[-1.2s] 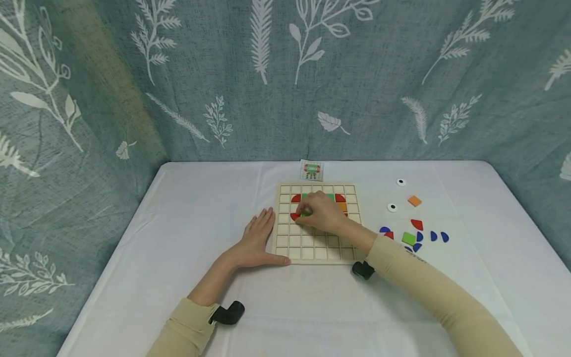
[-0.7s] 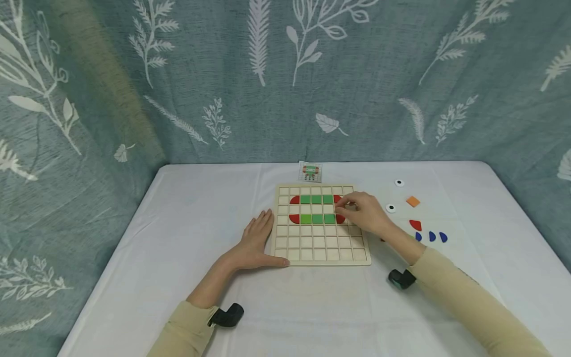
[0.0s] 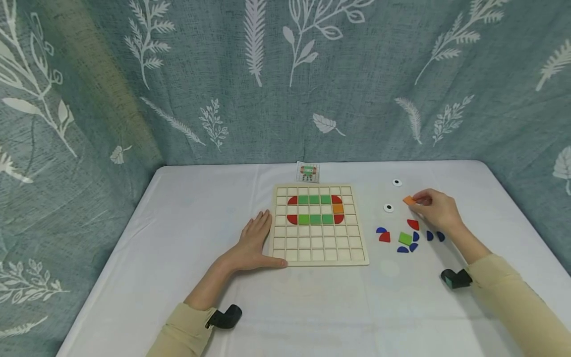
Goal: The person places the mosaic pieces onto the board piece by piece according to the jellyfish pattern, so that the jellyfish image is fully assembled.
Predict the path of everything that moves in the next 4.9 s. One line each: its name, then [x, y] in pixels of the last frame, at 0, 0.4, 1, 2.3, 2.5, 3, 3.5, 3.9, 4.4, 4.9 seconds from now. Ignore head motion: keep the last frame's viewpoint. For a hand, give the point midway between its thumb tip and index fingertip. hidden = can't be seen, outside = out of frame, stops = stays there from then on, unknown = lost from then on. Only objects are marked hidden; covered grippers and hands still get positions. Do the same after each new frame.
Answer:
orange square tile: [410, 200] [401, 201] [350, 200] [292, 210] stops
round white eye tile: [389, 207] [389, 207] [389, 207] [389, 207] [389, 207] [389, 207] [389, 207] [389, 207] [381, 210] [373, 208]
right hand: [397, 202] [389, 202] [341, 200] [283, 212] [282, 212] [288, 210] [348, 201] [375, 207] [368, 209] [358, 208]

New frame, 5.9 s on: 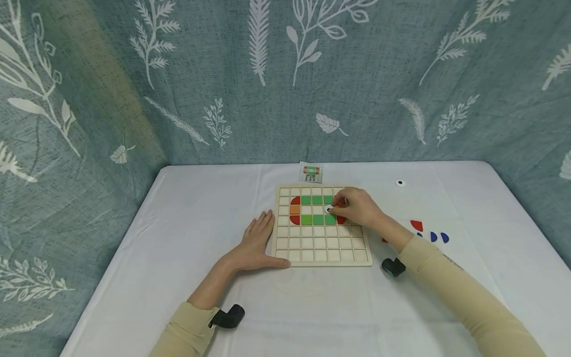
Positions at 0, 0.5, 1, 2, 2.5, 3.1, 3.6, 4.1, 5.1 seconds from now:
round white eye tile: [401, 182] [401, 182] [401, 182] [387, 190] [348, 195] [306, 208] stops
right hand: [318, 208] [357, 189] [388, 184] [372, 189] [334, 194] [293, 208] [297, 203] [344, 199] [385, 234]

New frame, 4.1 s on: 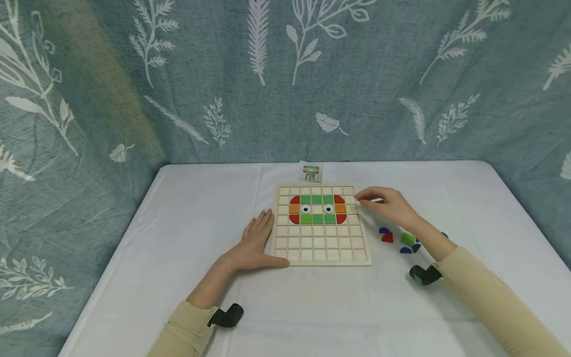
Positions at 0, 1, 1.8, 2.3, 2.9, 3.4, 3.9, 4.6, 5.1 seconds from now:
light green square tile: [408, 238] [400, 235] [345, 226] [318, 229] stops
right hand: [344, 199] [385, 234] [336, 227] [309, 231] [347, 220] [370, 237] stops

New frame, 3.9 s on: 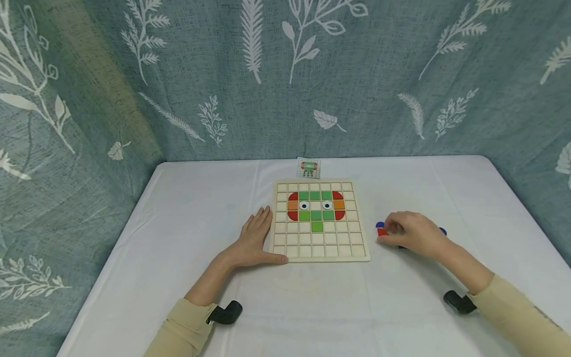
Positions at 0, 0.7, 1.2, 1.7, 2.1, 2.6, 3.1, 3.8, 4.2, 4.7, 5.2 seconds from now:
red quarter-circle tile: [382, 232] [382, 234] [380, 233] [375, 231] [344, 225] [330, 226] stops
red quarter-circle tile: [415, 220] [415, 220] [415, 220] [415, 220] [415, 220] [415, 220] [415, 220] [414, 220] [414, 220] [407, 220] [400, 219]
right hand: [368, 235] [366, 235] [364, 233] [357, 230] [328, 226] [314, 228] [314, 228] [381, 212] [400, 217] [391, 220] [385, 219]

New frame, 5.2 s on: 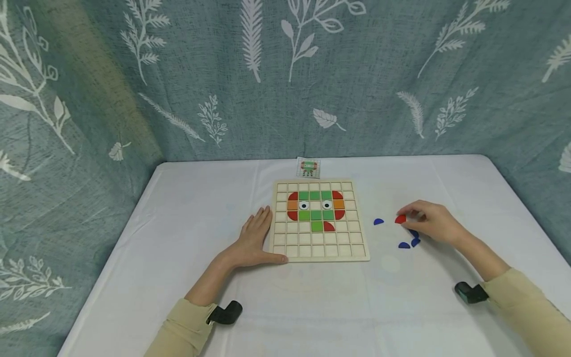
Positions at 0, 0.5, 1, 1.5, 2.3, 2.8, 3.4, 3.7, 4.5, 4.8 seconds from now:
red quarter-circle tile: [401, 218] [375, 217] [323, 224] [304, 227] stops
blue semicircle tile: [378, 221] [378, 221] [378, 221] [378, 221] [379, 221] [375, 221] [375, 224] [374, 226] [336, 233] [330, 235]
right hand: [385, 218] [362, 216] [313, 224] [293, 230] [358, 221] [359, 222] [361, 224] [358, 226] [322, 234] [315, 237]

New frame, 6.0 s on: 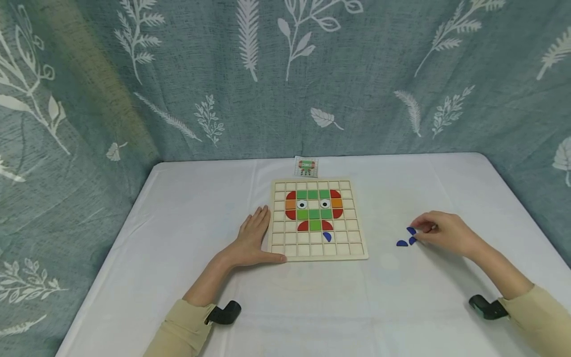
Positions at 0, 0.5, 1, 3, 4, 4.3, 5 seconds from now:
blue semicircle tile: [410, 226] [394, 223] [392, 225] [327, 247] stops
blue semicircle tile: [401, 243] [401, 243] [401, 243] [401, 243] [392, 241] [389, 240] [342, 236]
right hand: [396, 230] [380, 225] [375, 226] [314, 248] [376, 240] [373, 240] [330, 238]

